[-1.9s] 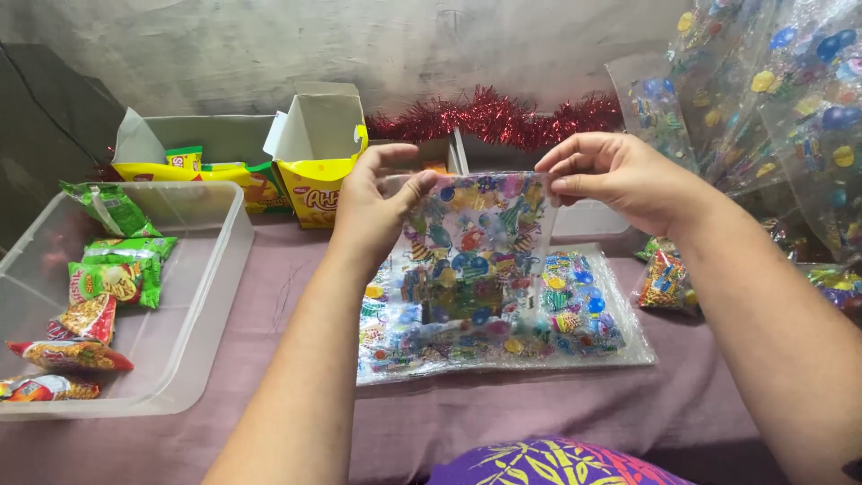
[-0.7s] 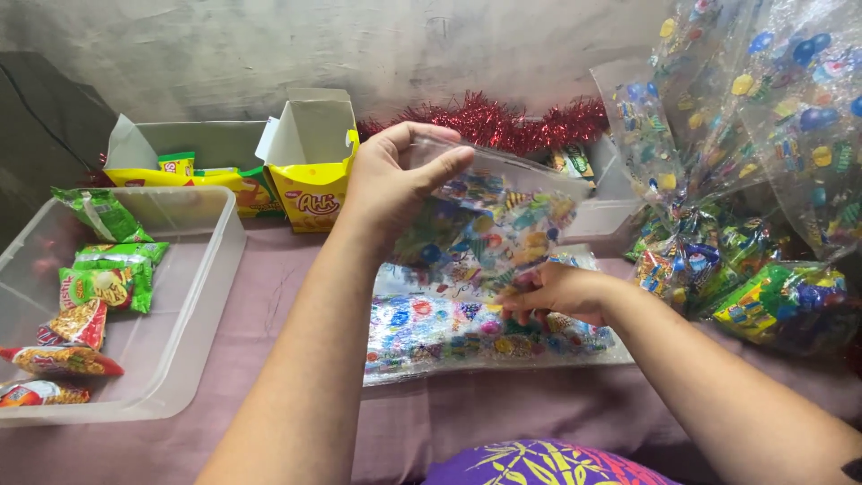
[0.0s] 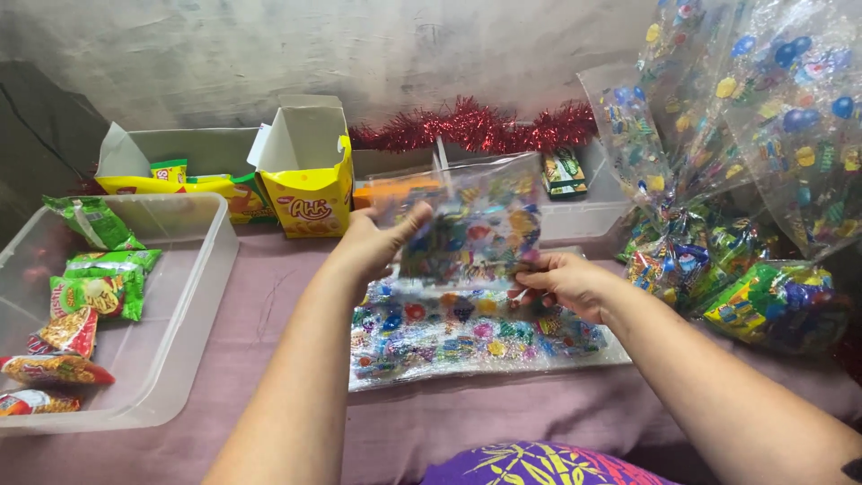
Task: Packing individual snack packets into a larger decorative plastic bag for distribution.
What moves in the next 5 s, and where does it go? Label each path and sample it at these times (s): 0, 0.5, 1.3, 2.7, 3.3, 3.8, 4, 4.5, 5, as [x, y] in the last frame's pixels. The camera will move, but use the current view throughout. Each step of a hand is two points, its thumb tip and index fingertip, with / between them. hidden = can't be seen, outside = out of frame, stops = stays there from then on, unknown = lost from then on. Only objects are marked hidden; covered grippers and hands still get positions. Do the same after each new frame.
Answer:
clear balloon-print gift bag: [461, 226] [469, 211] [483, 204] [468, 201] [460, 185] [480, 184] [484, 183] [502, 192] [458, 157]
small green snack packet: [435, 247] [441, 231] [459, 224] [506, 237] [506, 222] [506, 228] [504, 230] [496, 246] [490, 207]
left hand: [431, 205]/[376, 217] [427, 206]/[419, 196] [444, 224]/[432, 195] [391, 207]/[396, 194] [420, 217]/[422, 227] [443, 217]/[440, 214] [450, 210]/[443, 210] [459, 214]/[452, 213] [408, 207]/[420, 218]
right hand: [516, 282]/[511, 277] [522, 275]/[520, 260] [541, 242]/[554, 222] [532, 232]/[539, 218] [554, 175]/[541, 165] [553, 210]/[541, 188] [554, 217]/[545, 196] [548, 226]/[537, 230] [540, 173]/[537, 168]

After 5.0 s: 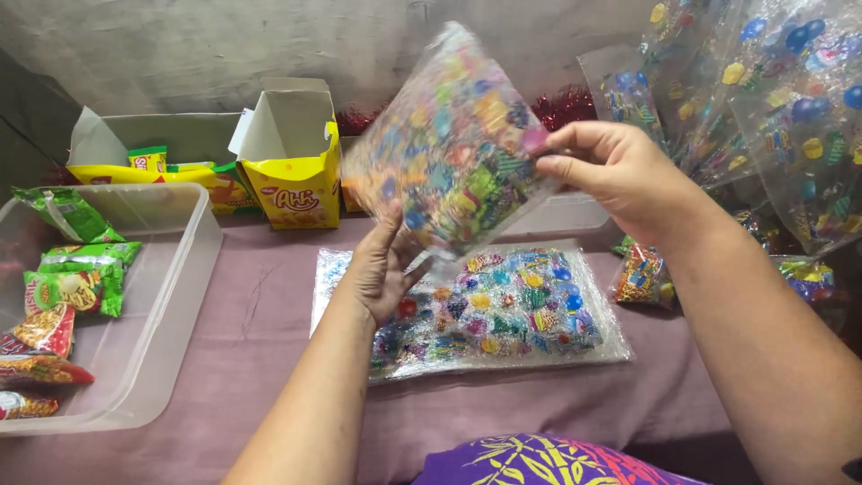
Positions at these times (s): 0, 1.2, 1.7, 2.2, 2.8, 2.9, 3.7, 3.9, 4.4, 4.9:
clear balloon-print gift bag: [451, 145] [428, 156] [423, 193] [418, 198] [422, 173] [424, 175] [425, 275] [428, 301] [432, 297] [429, 287]
small green snack packet: [485, 199] [446, 236] [415, 256] [397, 247] [403, 228] [405, 230] [469, 326] [477, 329] [480, 321] [468, 321]
left hand: [398, 199]/[412, 209] [404, 236]/[393, 240] [380, 228]/[377, 229] [363, 222]/[369, 236] [358, 198]/[360, 204] [362, 200]/[362, 207] [318, 223]/[347, 225] [351, 208]/[351, 194] [389, 220]/[385, 209] [402, 209]/[401, 187]
right hand: [538, 164]/[535, 159] [541, 146]/[542, 139] [534, 184]/[528, 163] [521, 191]/[512, 195] [525, 194]/[527, 201] [525, 196]/[531, 191] [489, 217]/[467, 209] [477, 224]/[454, 196] [462, 222]/[450, 205] [429, 223]/[423, 201]

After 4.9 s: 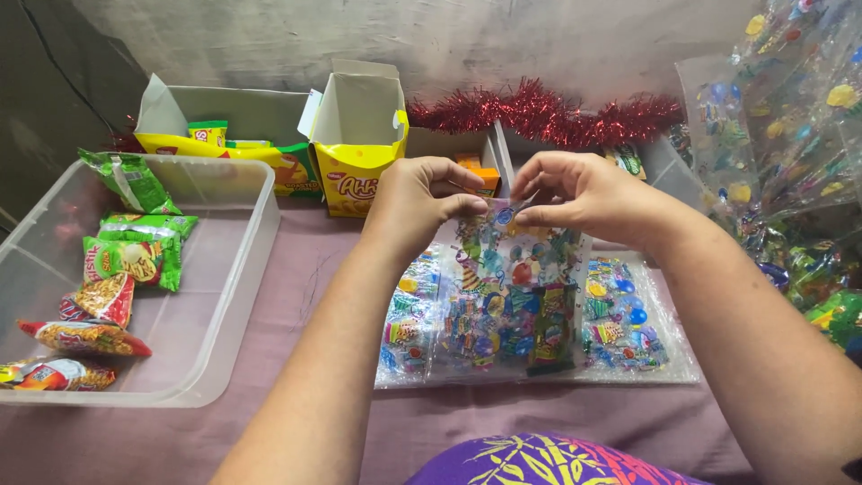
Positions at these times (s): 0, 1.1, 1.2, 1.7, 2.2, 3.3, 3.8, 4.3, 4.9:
clear balloon-print gift bag: [509, 290] [485, 290] [491, 292] [480, 286] [479, 278] [485, 268] [500, 270] stops
small green snack packet: [551, 329] [526, 333] [531, 335] [524, 322] [522, 317] [529, 300] [534, 305] stops
dark blue snack packet: [521, 193] [521, 193] [521, 193] [521, 193] [520, 190] [553, 133] [535, 211] [528, 223] [489, 300]
left hand: [489, 206]/[489, 183] [458, 206]/[453, 187] [459, 208]/[455, 199] [453, 212]/[452, 203] [449, 210]/[451, 197] [452, 194]/[458, 189] [466, 189]/[475, 184] [474, 190]/[481, 183] [469, 191]/[472, 182]
right hand: [515, 224]/[507, 200] [562, 222]/[555, 223] [561, 224]/[558, 215] [551, 178]/[547, 187] [517, 216]/[505, 176] [570, 114]/[561, 112] [545, 176]/[543, 173] [531, 179]/[525, 186] [525, 199]/[511, 196]

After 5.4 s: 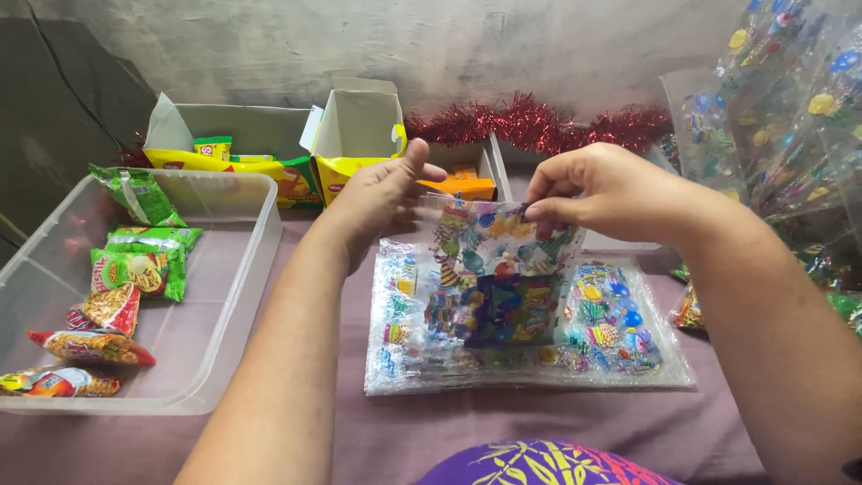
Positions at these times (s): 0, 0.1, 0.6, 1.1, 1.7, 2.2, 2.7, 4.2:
clear balloon-print gift bag: [501, 272] [503, 268] [527, 225] [517, 221] [521, 221] [523, 225] [520, 232] [502, 255]
small green snack packet: [536, 310] [544, 308] [558, 263] [546, 256] [549, 257] [551, 260] [548, 264] hidden
dark blue snack packet: [494, 310] [503, 308] [517, 259] [507, 253] [512, 253] [515, 256] [512, 262] hidden
orange snack packet: hidden hidden hidden [433, 175] [442, 170] [457, 169] [475, 110] [519, 157]
left hand: [421, 140]/[446, 178] [424, 148]/[444, 179] [480, 185]/[460, 165] [458, 202]/[452, 199] [463, 197]/[456, 198] [475, 191]/[457, 176] [491, 138]/[483, 125] [534, 136]/[530, 118]
right hand: [529, 216]/[527, 221] [539, 212]/[538, 214] [563, 175]/[565, 181] [555, 182]/[556, 187] [562, 184]/[561, 189] [564, 187]/[561, 190] [559, 194]/[557, 200] [547, 231]/[549, 224]

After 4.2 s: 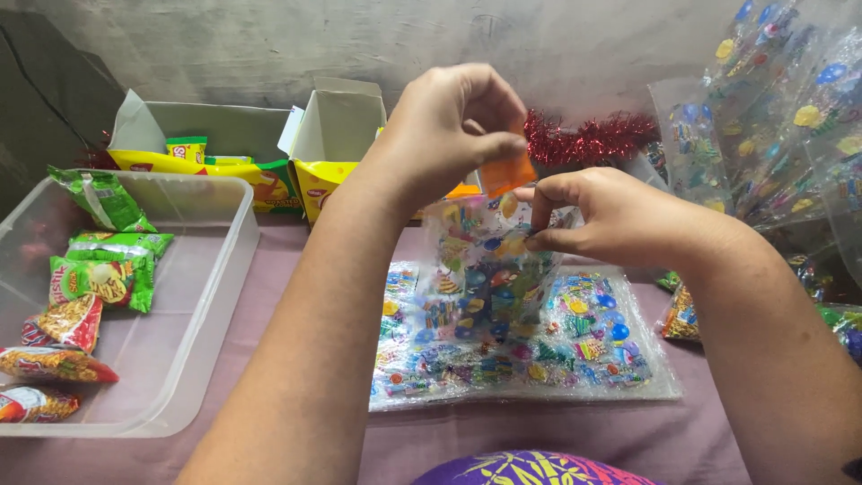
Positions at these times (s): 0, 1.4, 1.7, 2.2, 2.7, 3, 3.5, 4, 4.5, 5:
clear balloon-print gift bag: [488, 269] [479, 265] [477, 256] [477, 254] [478, 257] [478, 256] [479, 254] [486, 265] [491, 274] [492, 269]
orange snack packet: [505, 170] [471, 319] [477, 311] [478, 310] [479, 313] [478, 313] [474, 317] [477, 325] [489, 334] hidden
slim yellow snack packet: hidden hidden hidden hidden hidden hidden [351, 82] [474, 155] [505, 253] [502, 260]
left hand: [521, 148]/[517, 130] [343, 147]/[340, 155] [361, 166]/[348, 181] [364, 156]/[352, 164] [359, 173]/[350, 187] [354, 154]/[348, 156] [333, 79]/[331, 84] [473, 120]/[459, 110] [518, 218]/[492, 227] [502, 210]/[495, 199]
right hand: [534, 245]/[536, 237] [527, 236]/[517, 221] [525, 229]/[513, 219] [525, 227]/[513, 218] [528, 228]/[522, 222] [526, 229]/[517, 221] [528, 230]/[508, 210] [528, 240]/[518, 226] [532, 259]/[516, 240] [533, 259]/[516, 241]

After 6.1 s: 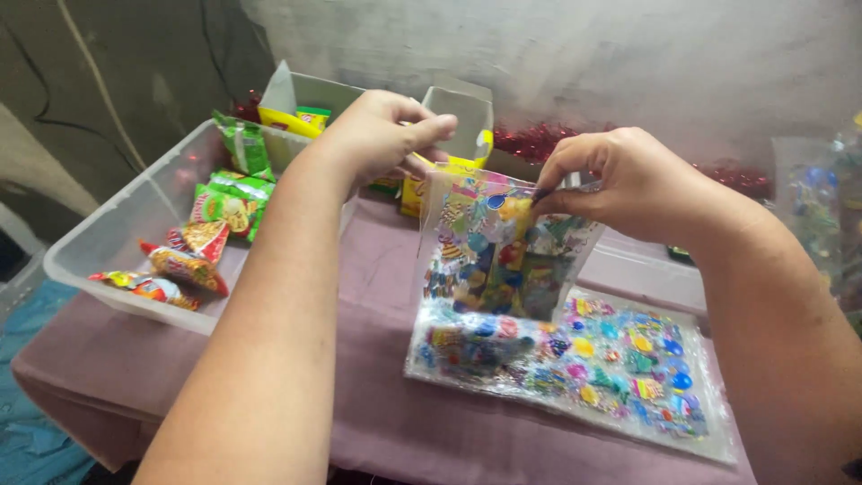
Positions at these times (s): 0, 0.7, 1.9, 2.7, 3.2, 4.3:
clear balloon-print gift bag: [501, 245] [416, 197] [422, 200] [453, 247] stops
slim yellow snack packet: [508, 249] [427, 195] [434, 202] hidden hidden hidden
yellow and green Siip packet: [312, 119] [323, 117] [326, 55] [447, 161] [459, 97] [425, 149]
left hand: [453, 122]/[451, 138] [337, 118]/[319, 118] [345, 70]/[313, 81] [452, 186]/[422, 174] [460, 88]/[459, 97] [407, 175]/[421, 137]
right hand: [538, 214]/[538, 205] [447, 167]/[443, 160] [456, 174]/[452, 169] [486, 201]/[476, 194] [487, 219]/[478, 207] [486, 227]/[482, 214]

